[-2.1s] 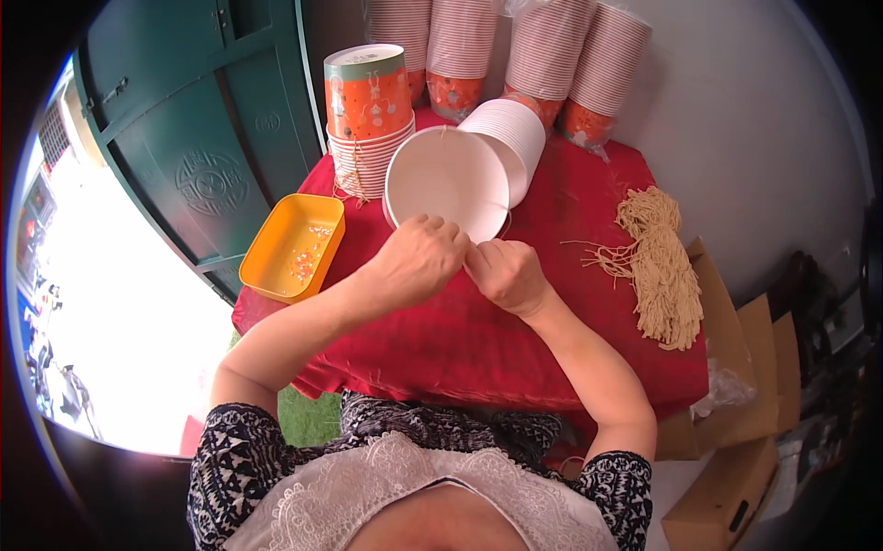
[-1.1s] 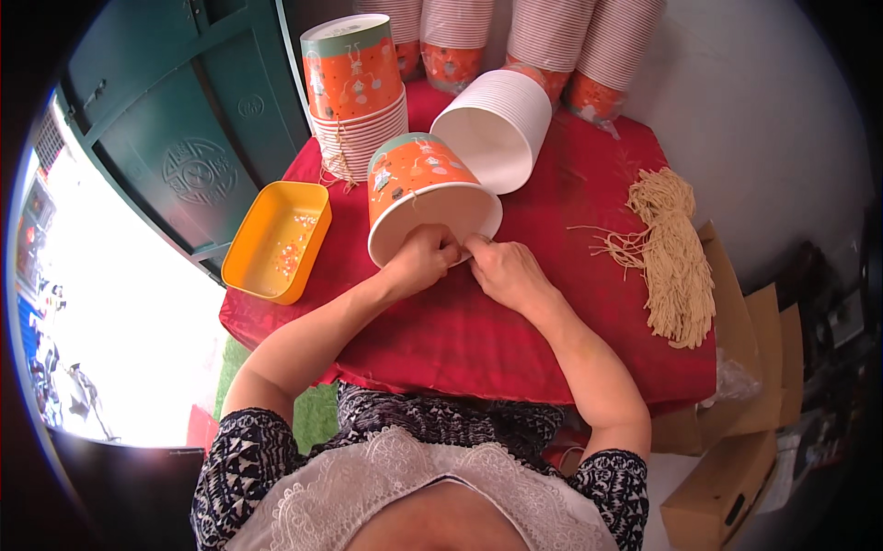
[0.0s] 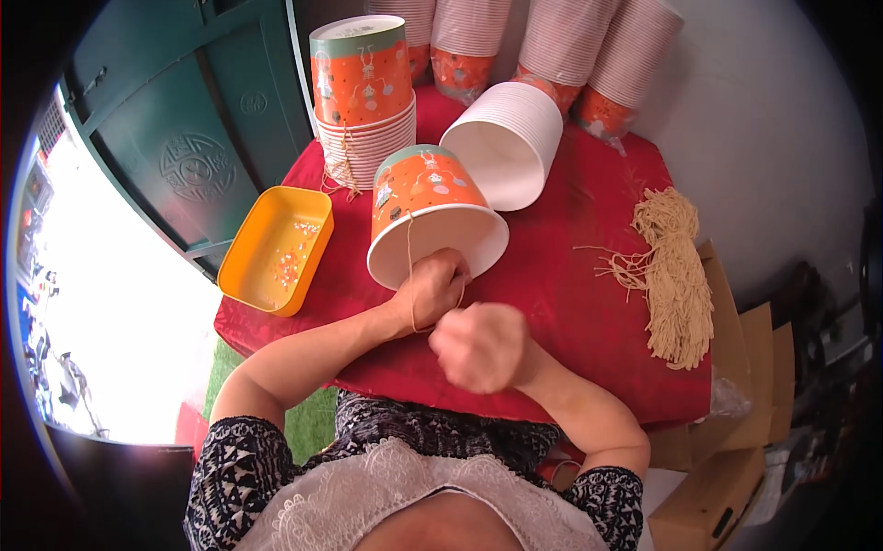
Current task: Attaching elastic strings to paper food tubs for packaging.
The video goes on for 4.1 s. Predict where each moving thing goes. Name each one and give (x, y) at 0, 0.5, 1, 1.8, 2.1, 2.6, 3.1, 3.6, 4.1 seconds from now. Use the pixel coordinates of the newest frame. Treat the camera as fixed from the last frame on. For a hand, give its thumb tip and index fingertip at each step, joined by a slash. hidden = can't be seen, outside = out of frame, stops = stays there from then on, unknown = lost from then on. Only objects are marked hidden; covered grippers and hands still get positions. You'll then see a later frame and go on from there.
tan elastic string: (417, 325) (411, 320) (415, 318) (421, 313) (425, 312) (438, 315) (429, 318) (432, 310) (431, 309)
left hand: (463, 280)/(461, 276) (459, 278)/(463, 275) (462, 277)/(464, 273) (461, 276)/(458, 273) (457, 281)/(459, 272) (455, 276)/(461, 263) (461, 270)/(456, 265) (447, 266)/(447, 265) (465, 280)/(460, 281)
right hand: (448, 340)/(443, 333) (482, 269)/(477, 253) (476, 267)/(476, 266) (478, 271)/(480, 269) (477, 265)/(476, 259) (482, 268)/(476, 252) (481, 266)/(473, 257) (476, 284)/(478, 282) (484, 289)/(483, 284)

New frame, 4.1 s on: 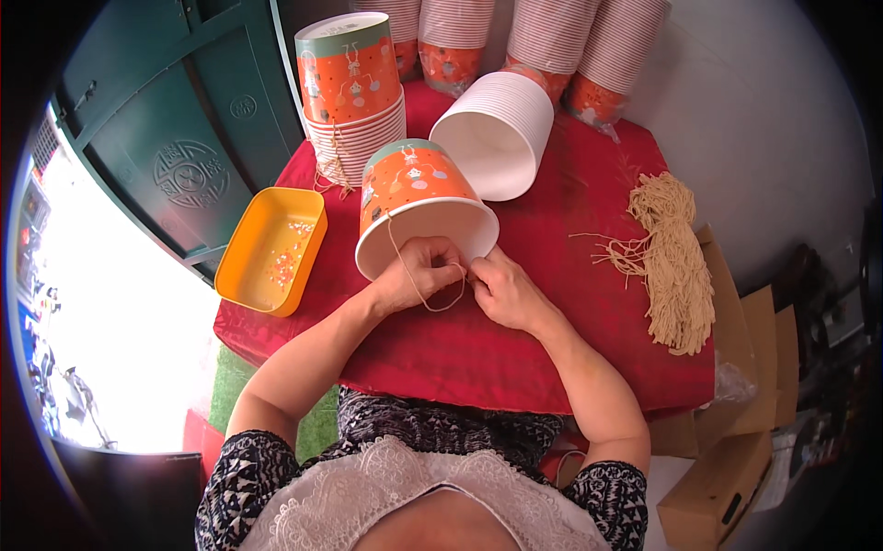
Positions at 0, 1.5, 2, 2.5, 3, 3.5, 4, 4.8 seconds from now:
tan elastic string: (426, 303) (450, 301) (445, 293) (443, 290) (442, 288) stops
left hand: (459, 272)/(454, 274) (463, 270)/(461, 269) (460, 260)/(457, 263) (462, 256)/(458, 264) (453, 253)/(455, 260) (448, 270)/(447, 267) stops
right hand: (479, 280)/(477, 276) (479, 264)/(481, 256) (479, 265)/(480, 257) (470, 265)/(474, 260) (471, 261)/(470, 258) (466, 264)/(470, 261) (469, 267)/(473, 268) (469, 266)/(466, 265)

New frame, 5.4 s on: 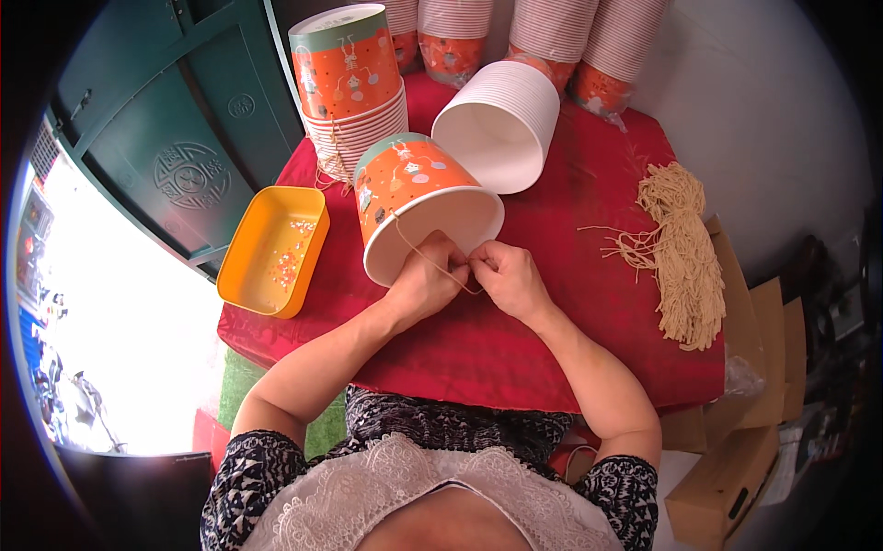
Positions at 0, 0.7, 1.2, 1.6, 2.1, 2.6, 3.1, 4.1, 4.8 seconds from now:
orange patterned paper tub: (426, 202) (418, 206) (419, 205) (423, 201) (429, 198) (448, 196) (476, 131) (478, 49) (429, 25)
tan elastic string: (455, 281) (455, 278) (456, 278) (442, 256) (441, 248) (446, 302) (494, 236) (485, 201) (460, 198)
left hand: (461, 268)/(458, 270) (451, 261)/(446, 262) (451, 258)/(445, 259) (454, 256)/(450, 255) (460, 259)/(459, 254) (443, 327)/(465, 324) (344, 180)/(369, 177) (450, 43)/(446, 36) (386, 24)/(381, 17)
right hand: (476, 260)/(474, 261) (482, 269)/(482, 266) (487, 270)/(484, 270) (484, 265)/(489, 263) (486, 232)/(496, 246) (503, 225)/(504, 229) (573, 170)/(563, 166) (455, 162)/(460, 144) (513, 133)/(524, 138)

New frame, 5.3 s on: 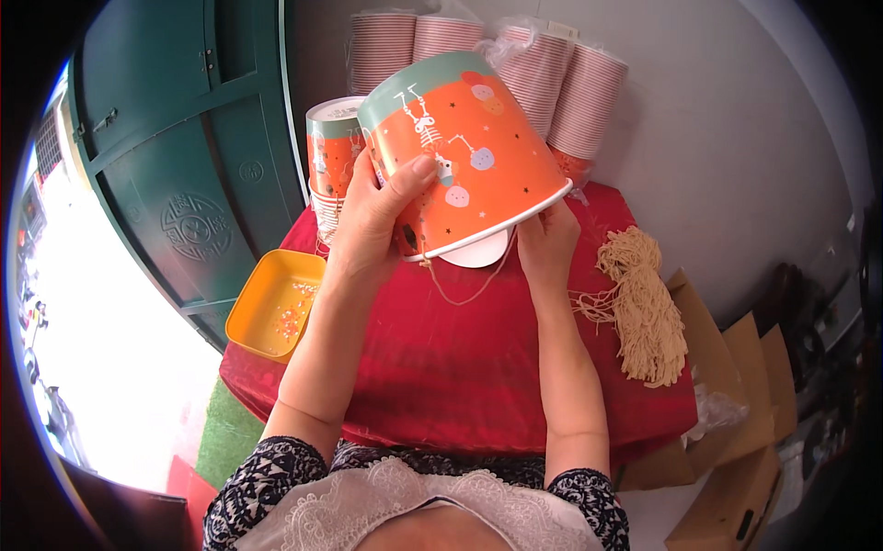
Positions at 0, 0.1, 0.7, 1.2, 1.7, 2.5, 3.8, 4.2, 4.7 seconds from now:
orange patterned paper tub: (459, 154) (467, 158) (451, 149) (407, 136) (242, 115) (319, 92) (356, 134) (353, 138) (353, 141)
tan elastic string: (459, 303) (464, 307) (450, 285) (428, 295) (255, 190) (311, 154) (340, 208) stops
left hand: (427, 157)/(425, 135) (435, 160)/(429, 136) (406, 144)/(416, 142) (352, 144)/(360, 124) (254, 126)/(194, 121) (315, 96)/(283, 94) (362, 152)/(319, 115) (359, 157)/(320, 117) (358, 158)/(319, 118)
right hand: (522, 188)/(522, 192) (526, 187)/(527, 191) (518, 202)/(521, 197) (546, 193)/(558, 164) (608, 194)/(600, 181) (600, 226)/(593, 210) (588, 228)/(577, 213) stops

